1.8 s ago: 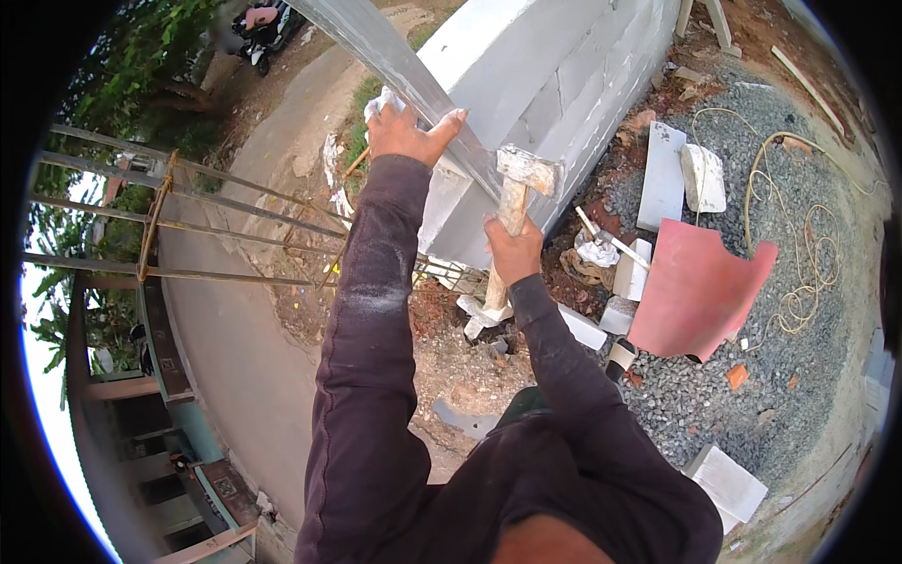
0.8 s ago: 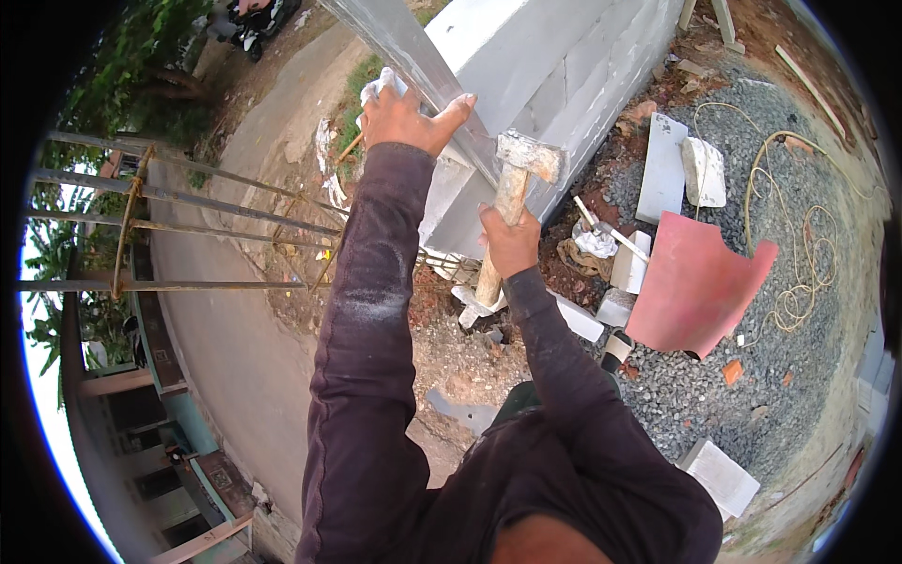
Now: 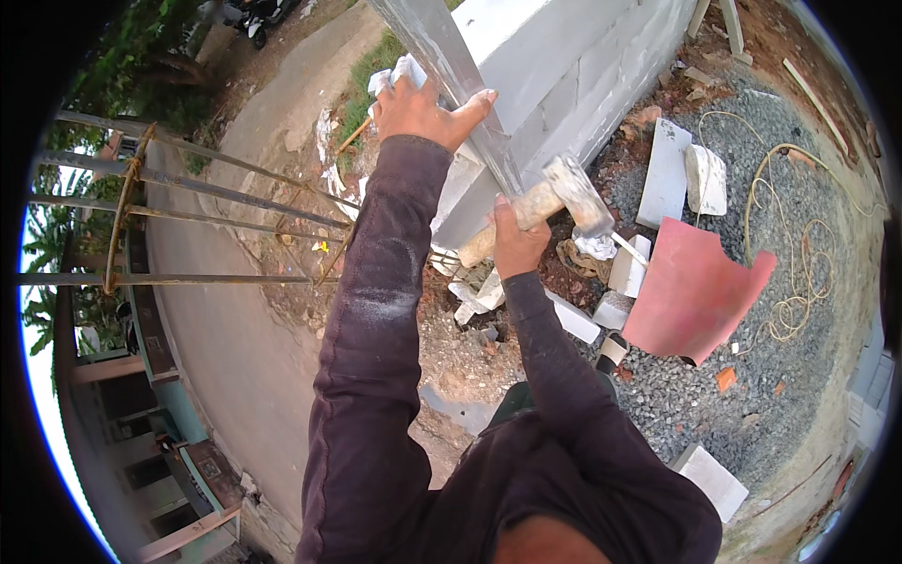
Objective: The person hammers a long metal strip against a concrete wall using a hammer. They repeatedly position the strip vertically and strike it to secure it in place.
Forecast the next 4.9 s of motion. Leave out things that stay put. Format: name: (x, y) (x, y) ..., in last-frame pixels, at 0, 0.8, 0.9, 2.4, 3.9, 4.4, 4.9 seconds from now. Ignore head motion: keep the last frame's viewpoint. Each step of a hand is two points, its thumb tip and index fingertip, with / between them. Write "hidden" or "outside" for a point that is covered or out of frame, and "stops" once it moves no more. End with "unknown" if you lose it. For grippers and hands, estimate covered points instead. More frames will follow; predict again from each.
wooden-handled hatchet hammer: (540, 203) (543, 206) (520, 195) (503, 189) (502, 186) (674, 331) (687, 319)
left hand: (483, 103)/(433, 86) (490, 104)/(431, 83) (491, 104)/(434, 82) (482, 107)/(427, 91) (488, 105)/(427, 79) (491, 81)/(441, 61) (497, 85)/(453, 77)
right hand: (497, 203)/(497, 205) (493, 202)/(494, 203) (491, 201)/(493, 201) (476, 205)/(479, 209) (479, 208)/(483, 214) (663, 344)/(667, 344) (672, 405)/(677, 406)

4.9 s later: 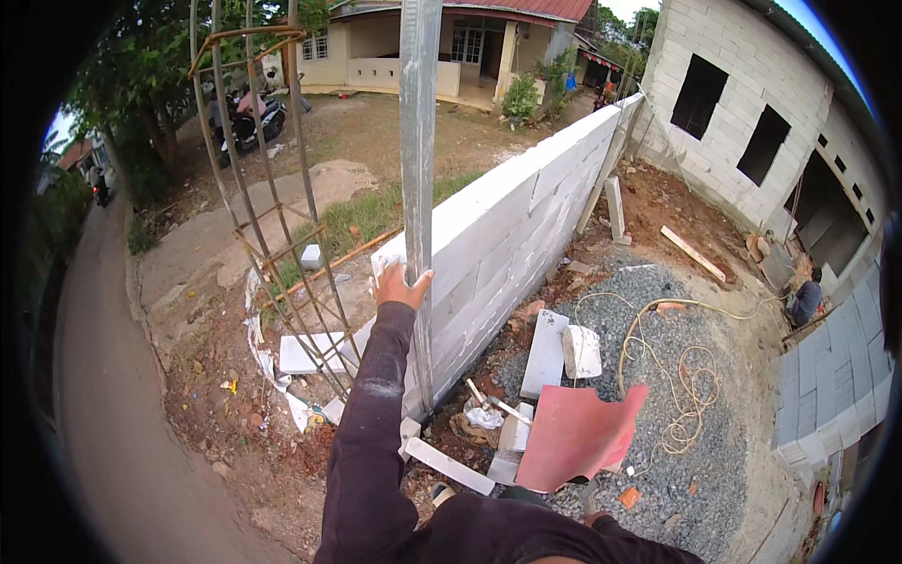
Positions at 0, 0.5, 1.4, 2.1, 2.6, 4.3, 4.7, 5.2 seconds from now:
wooden-handled hatchet hammer: (563, 435) (570, 419) (463, 205) (432, 204) (432, 204) hidden hidden hidden
left hand: (429, 274)/(401, 264) (431, 404)/(419, 398) outside (415, 523)/(394, 520) (454, 443)/(441, 441) (753, 403)/(744, 401) (755, 411)/(747, 412) (752, 381)/(746, 380)
right hand: (576, 520)/(582, 520) (566, 442)/(568, 437) (447, 212)/(456, 225) (639, 475)/(643, 479) outside (739, 561)/(739, 562) (772, 494)/(769, 495) (815, 365)/(813, 369)

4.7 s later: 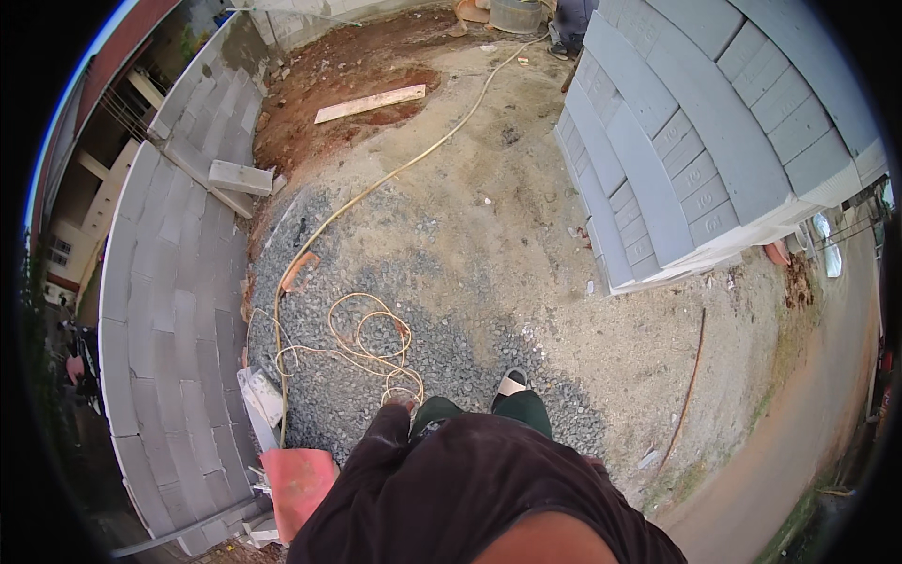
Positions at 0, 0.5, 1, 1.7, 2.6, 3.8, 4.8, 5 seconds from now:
left hand: (415, 401)/(411, 399) (399, 340)/(398, 335) (405, 127)/(400, 135) (417, 65)/(412, 69) (430, 53)/(430, 59) (361, 30)/(360, 34) (344, 27)/(344, 30) (322, 26)/(323, 28)
right hand: (580, 455)/(582, 449) (584, 172)/(590, 176) (581, 201)/(588, 211) (534, 68)/(537, 73) outside outside outside outside

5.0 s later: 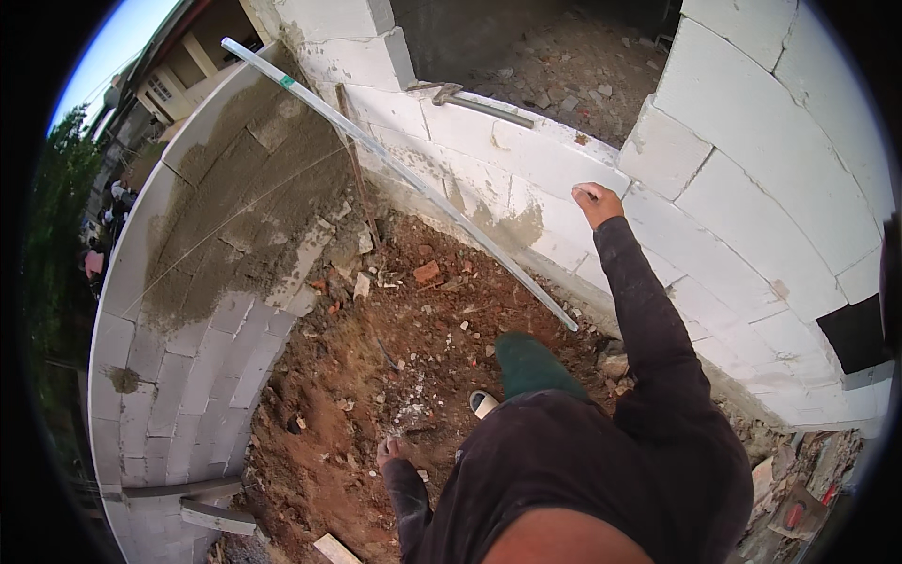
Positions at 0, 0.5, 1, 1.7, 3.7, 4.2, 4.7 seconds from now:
plumb bob with string: hidden hidden hidden (501, 145) (510, 181) (443, 69) (250, 467)
left hand: (388, 438)/(391, 440) (439, 437)/(442, 446) (426, 355)/(426, 363) (502, 149)/(498, 149) (382, 342)/(381, 334) (452, 354)/(451, 349) (469, 524)/(470, 524)
right hand: (574, 192)/(576, 189) (488, 118)/(497, 110) (497, 103)/(503, 101) (534, 164)/(530, 175) unknown

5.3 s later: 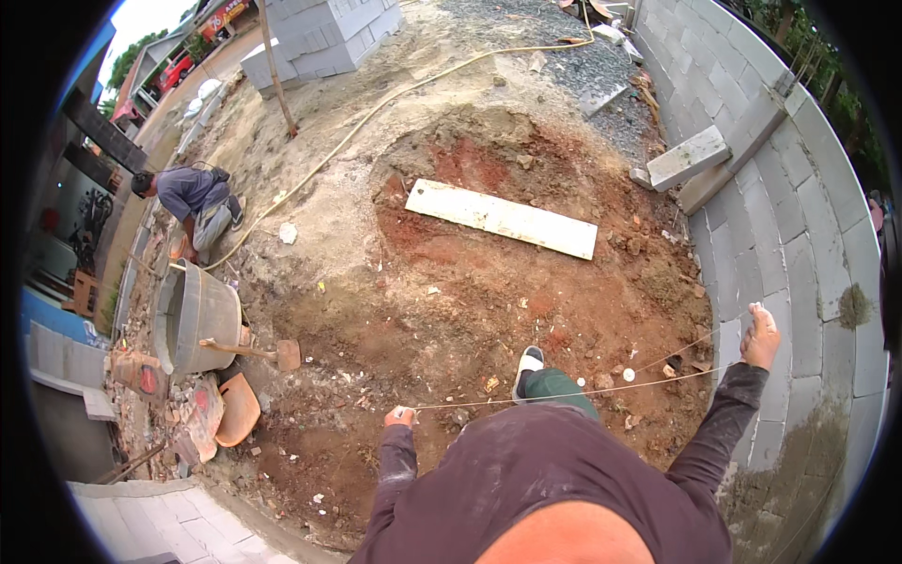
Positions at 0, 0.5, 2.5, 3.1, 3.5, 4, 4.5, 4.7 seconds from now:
plumb bob with string: (629, 375) (596, 183) outside outside outside outside outside outside
left hand: (410, 408)/(411, 411) (431, 347)/(420, 354) (436, 4)/(434, 8) outside outside outside outside outside
right hand: (758, 305)/(751, 308) (690, 155)/(686, 161) outside outside outside outside outside outside

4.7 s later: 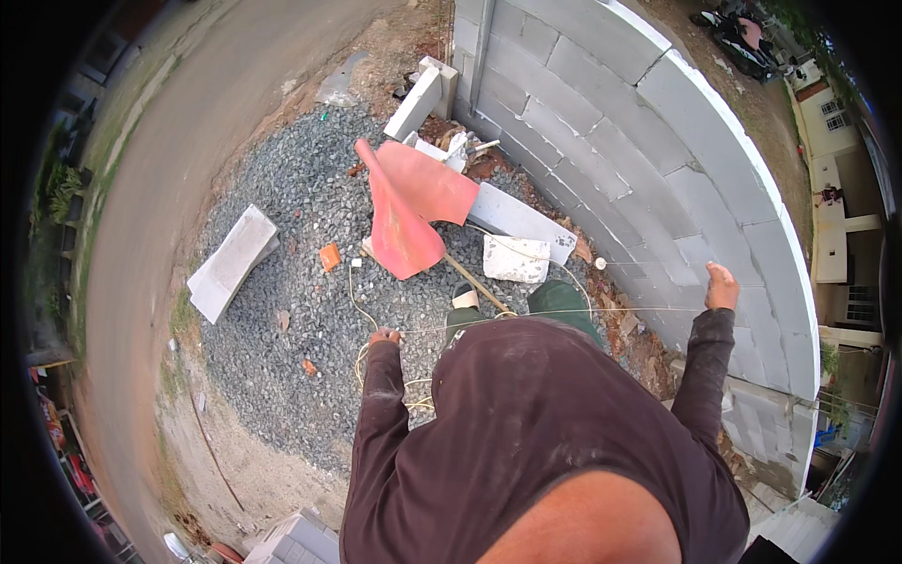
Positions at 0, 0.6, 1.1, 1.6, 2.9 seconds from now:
plumb bob with string: (600, 264) (550, 181) (544, 141) (520, 93) outside
left hand: (395, 333)/(394, 334) (383, 313)/(384, 315) (380, 220)/(378, 226) (365, 191)/(362, 194) (305, 54)/(306, 53)
right hand: (712, 265)/(708, 266) (659, 149)/(656, 153) (594, 141)/(594, 148) (574, 102)/(575, 109) outside

